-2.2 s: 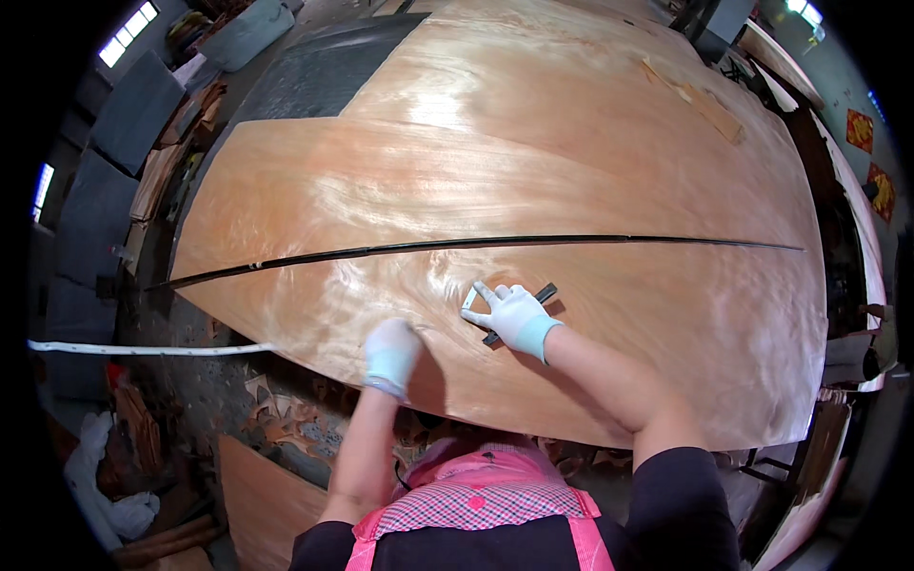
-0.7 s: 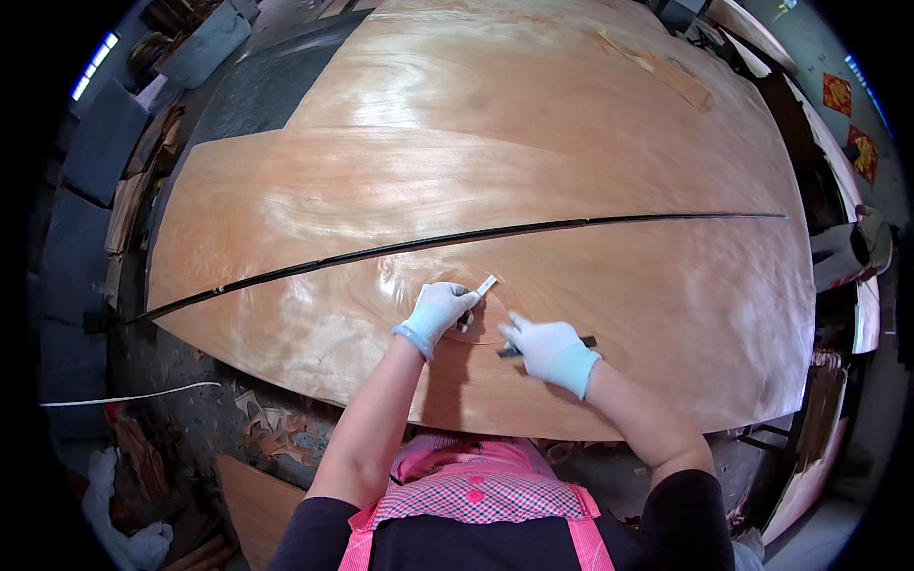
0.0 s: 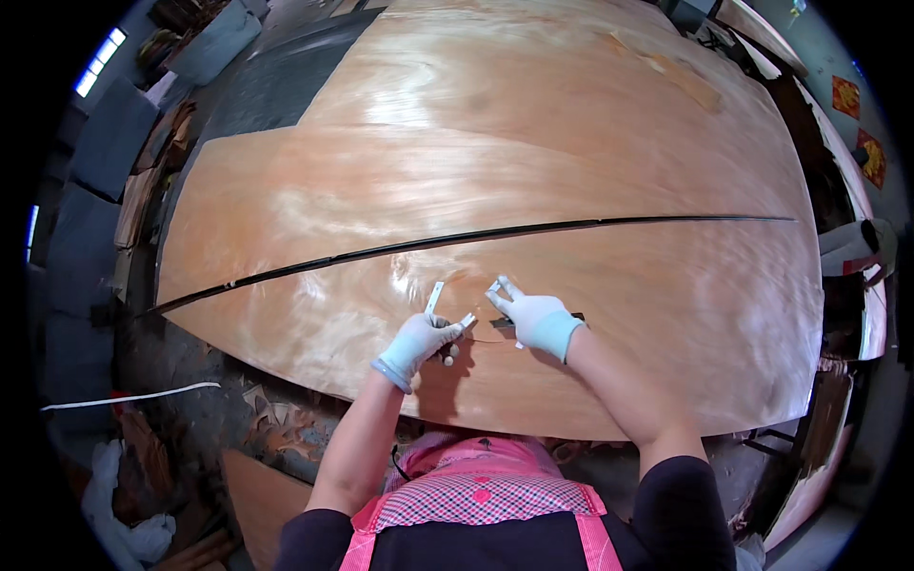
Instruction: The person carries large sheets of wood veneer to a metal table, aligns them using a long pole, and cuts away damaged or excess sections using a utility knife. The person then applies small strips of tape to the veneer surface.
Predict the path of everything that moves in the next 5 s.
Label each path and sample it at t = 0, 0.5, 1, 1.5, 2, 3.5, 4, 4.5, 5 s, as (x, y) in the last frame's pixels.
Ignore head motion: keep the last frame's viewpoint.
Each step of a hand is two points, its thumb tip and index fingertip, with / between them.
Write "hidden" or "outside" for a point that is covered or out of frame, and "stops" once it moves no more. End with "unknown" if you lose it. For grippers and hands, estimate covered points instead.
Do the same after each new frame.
long black pole: (446, 241) (446, 241) (446, 241) (446, 241) (446, 241) (200, 256) (200, 252) (182, 244) (173, 243)
black utility knife: (537, 320) (503, 363) (310, 395) (206, 401) (171, 343) (187, 339) (186, 360) (165, 277) (189, 200)
large veneer sheet with taped patch: (471, 263) (471, 263) (471, 263) (471, 263) (471, 263) (209, 268) (219, 267) (176, 235) (186, 233)
short white tape strip: (467, 321) (436, 353) (386, 384) hidden hidden hidden hidden hidden hidden
left hand: (462, 322)/(453, 339) (404, 401)/(389, 416) (312, 456)/(315, 468) (251, 464)/(259, 469) (167, 398)/(173, 404) (163, 255)/(161, 254) (163, 249)/(163, 248) (159, 249)/(160, 250) (157, 253)/(158, 254)
right hand: (513, 333)/(491, 293) (489, 368)/(469, 328) (315, 427)/(294, 409) (210, 406)/(199, 400) (166, 339)/(168, 318) (187, 330)/(189, 331) (185, 352)/(189, 358) (162, 271)/(171, 275) (189, 192)/(199, 175)

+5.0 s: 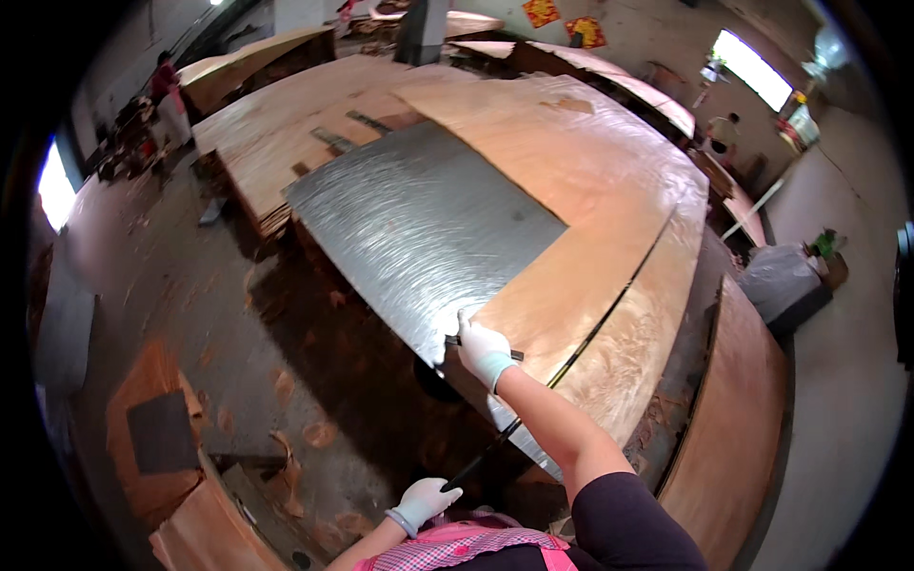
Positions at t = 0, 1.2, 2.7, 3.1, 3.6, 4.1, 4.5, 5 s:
long black pole: (603, 321) (552, 470) outside outside hidden hidden hidden hidden
black utility knife: (483, 347) (602, 502) hidden hidden outside outside outside outside
large veneer sheet with taped patch: (607, 293) (691, 335) (759, 450) (769, 461) (776, 481) (779, 500) (764, 476) (750, 490)
left hand: (461, 491)/(448, 503) (553, 477)/(552, 491) (580, 515)/(586, 517) (584, 516)/(594, 505) (632, 526)/(634, 519) (641, 561)/(644, 554) (643, 540)/(643, 537) (636, 554)/(634, 550)
right hand: (463, 345)/(467, 310) (603, 494)/(592, 491) outside outside outside outside outside outside

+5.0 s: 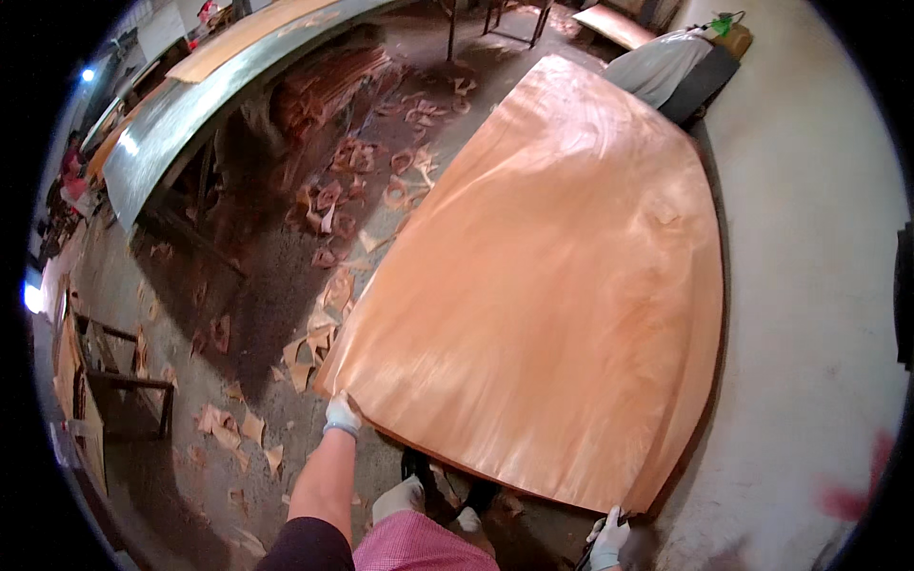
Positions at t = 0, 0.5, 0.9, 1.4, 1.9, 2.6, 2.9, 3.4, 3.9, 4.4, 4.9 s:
long black pole: hidden (569, 542) (569, 545) (553, 546) (556, 522) (673, 445) (649, 314) (566, 227) (496, 177) (496, 177) (541, 222)
large veneer sheet with taped patch: (550, 264) (496, 311) (488, 328) (497, 336) (535, 297) (589, 292) (563, 226) stops
left hand: (338, 390)/(341, 386) (357, 411)/(358, 409) (360, 418)/(362, 420) (359, 415)/(349, 415) (449, 457)/(453, 434) (451, 444)/(440, 419) (391, 491)/(384, 479) (262, 490)/(262, 491) (179, 418)/(182, 420) (162, 315)/(167, 319) (173, 270)/(178, 274)
right hand: (617, 504)/(608, 512) (595, 500)/(586, 508) (593, 509)/(585, 514) (581, 509)/(575, 510) (550, 521)/(550, 520) (627, 550)/(625, 559) (596, 513)/(585, 519) (516, 429)/(500, 440) (432, 328)/(413, 343) (406, 307)/(403, 329) (413, 371)/(408, 384)

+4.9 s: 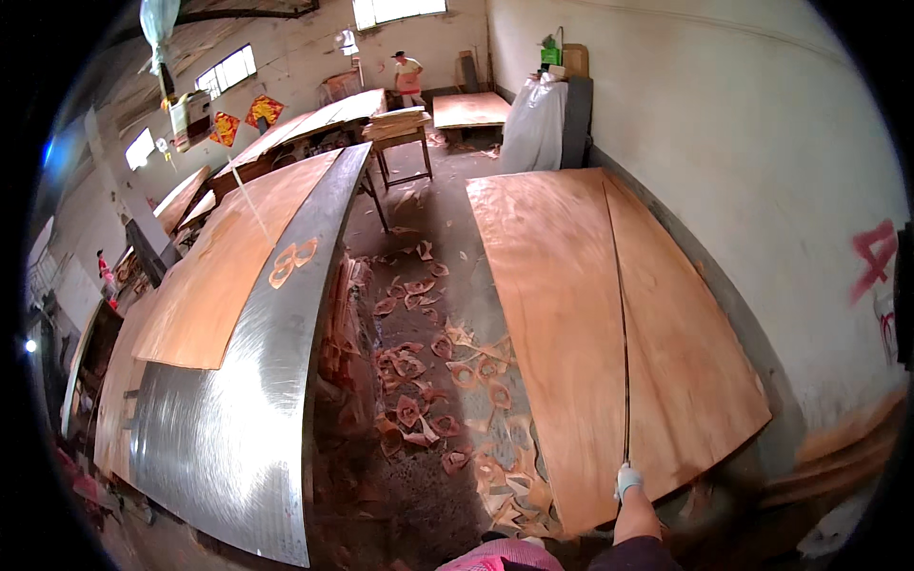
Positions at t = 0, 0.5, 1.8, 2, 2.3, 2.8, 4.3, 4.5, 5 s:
long black pole: (626, 328) (618, 339) (217, 333) (199, 336) (171, 357) (167, 374) (221, 374) (240, 397) (228, 406)
black utility knife: hidden hidden (287, 386) (258, 378) (226, 359) (218, 345) (511, 414) (516, 435) (527, 475)
large veneer sheet with knot hole: (228, 250) (228, 250) (228, 250) (228, 250) (214, 287) (215, 287) (287, 322) (301, 342) (298, 354)
left hand: (396, 552)/(399, 552) (383, 561)/(386, 560) (296, 523)/(305, 533) (288, 517)/(297, 527) (280, 501)/(289, 509) (277, 498)/(286, 503) (300, 550)/(316, 560) outside outside
right hand: (627, 458)/(624, 469) (614, 479)/(610, 493) (285, 394)/(285, 394) (253, 383)/(255, 383) (223, 364)/(225, 355) (214, 350)/(222, 356) (504, 420)/(505, 421) (528, 489)/(525, 487) (525, 483)/(524, 483)

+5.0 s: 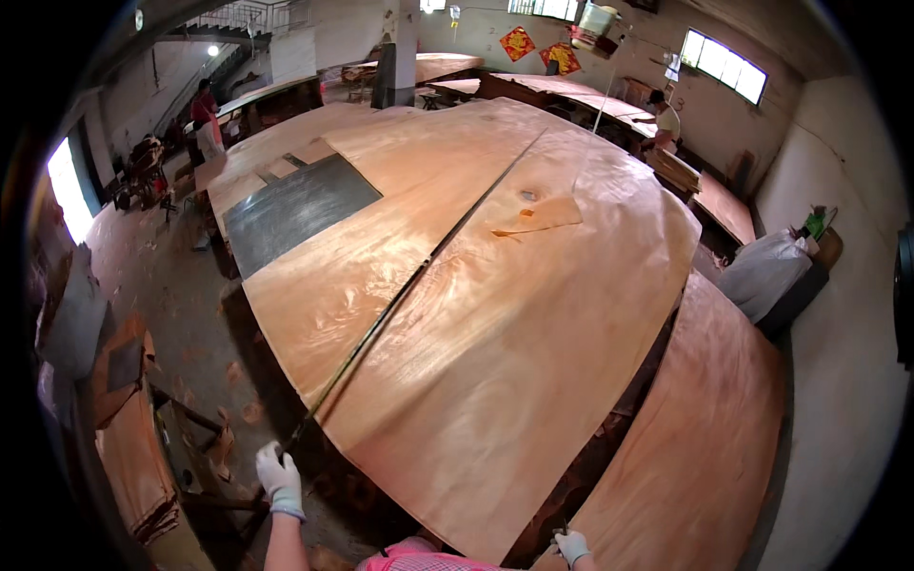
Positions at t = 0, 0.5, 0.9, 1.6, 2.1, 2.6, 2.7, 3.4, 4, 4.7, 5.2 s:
long black pole: (423, 268) (402, 260) stops
black utility knife: (561, 532) (564, 493) (594, 450) (621, 343) (623, 270) (606, 227) (606, 227) (608, 224) (566, 190) (544, 196) (530, 212)
large veneer sheet with knot hole: (493, 278) (480, 249) (480, 249) (530, 210) (529, 192) (541, 184) (544, 183) (534, 183) (527, 170) (502, 193) (502, 193)
ragged veneer scrap: (543, 217) (543, 217) (543, 217) (543, 217) (543, 217) (543, 217) (543, 217) (543, 217) (541, 217) (528, 217) (523, 215)
left hand: (286, 456)/(276, 446) (409, 489)/(400, 506) (394, 439)/(404, 446) (540, 289)/(532, 285) (553, 279)/(561, 299) (534, 289)/(543, 298) (533, 291)/(542, 299) (556, 273)/(568, 282) (559, 237)/(551, 234) (527, 223)/(522, 223) (520, 221)/(505, 218)
right hand: (554, 536)/(552, 535) (557, 500)/(563, 505) (589, 452)/(593, 454) (616, 349)/(617, 354) (617, 264)/(614, 275) (601, 223)/(604, 237) (601, 225)/(604, 236) (603, 224)/(601, 225) (564, 194)/(564, 198) (545, 200)/(545, 202) (539, 210)/(531, 217)

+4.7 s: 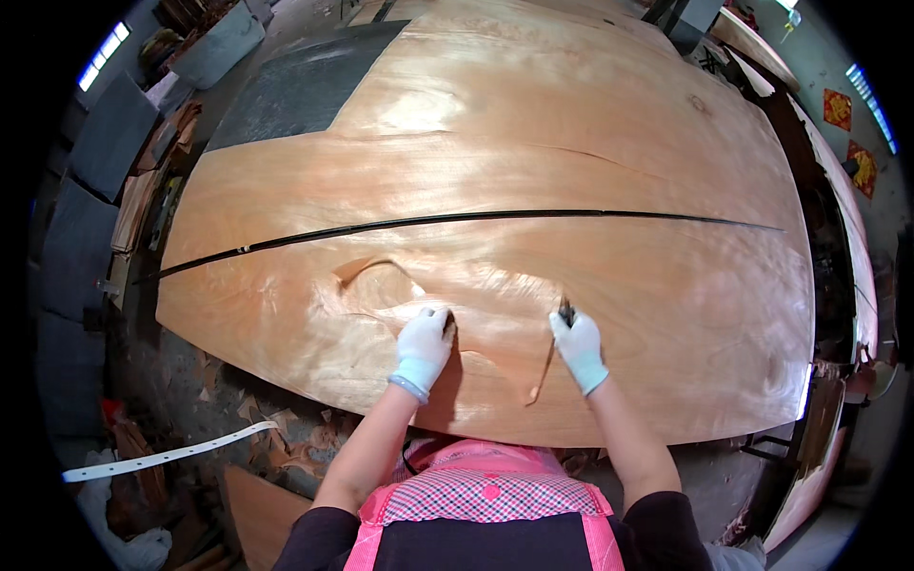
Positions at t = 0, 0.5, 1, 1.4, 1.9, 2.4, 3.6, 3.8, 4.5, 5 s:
black utility knife: (566, 311) (476, 318) (494, 344) (508, 295) (496, 281) (556, 343) (503, 320) (504, 316) (195, 376) (379, 474)
ragged veneer scrap: (471, 317) (454, 311) (470, 309) (470, 309) (470, 309) (470, 309) (397, 380) (334, 435) hidden hidden
long white perforated tape: (171, 454) (171, 454) (171, 454) (171, 454) (171, 454) (171, 454) (171, 454) (171, 454) (90, 301) (157, 253)
left hand: (451, 326)/(445, 317) (438, 313)/(427, 287) (454, 313)/(430, 288) (459, 311)/(417, 284) (453, 314)/(434, 285) (463, 321)/(470, 288) (357, 436)/(344, 411) (329, 474)/(306, 455) (324, 458)/(308, 447) (292, 389)/(284, 377)
right hand: (550, 320)/(558, 319) (479, 334)/(479, 322) (525, 361)/(494, 334) (529, 299)/(496, 298) (529, 279)/(493, 277) (570, 380)/(565, 334) (518, 319)/(496, 308) (513, 320)/(498, 307) (177, 394)/(187, 383) (360, 470)/(354, 464)

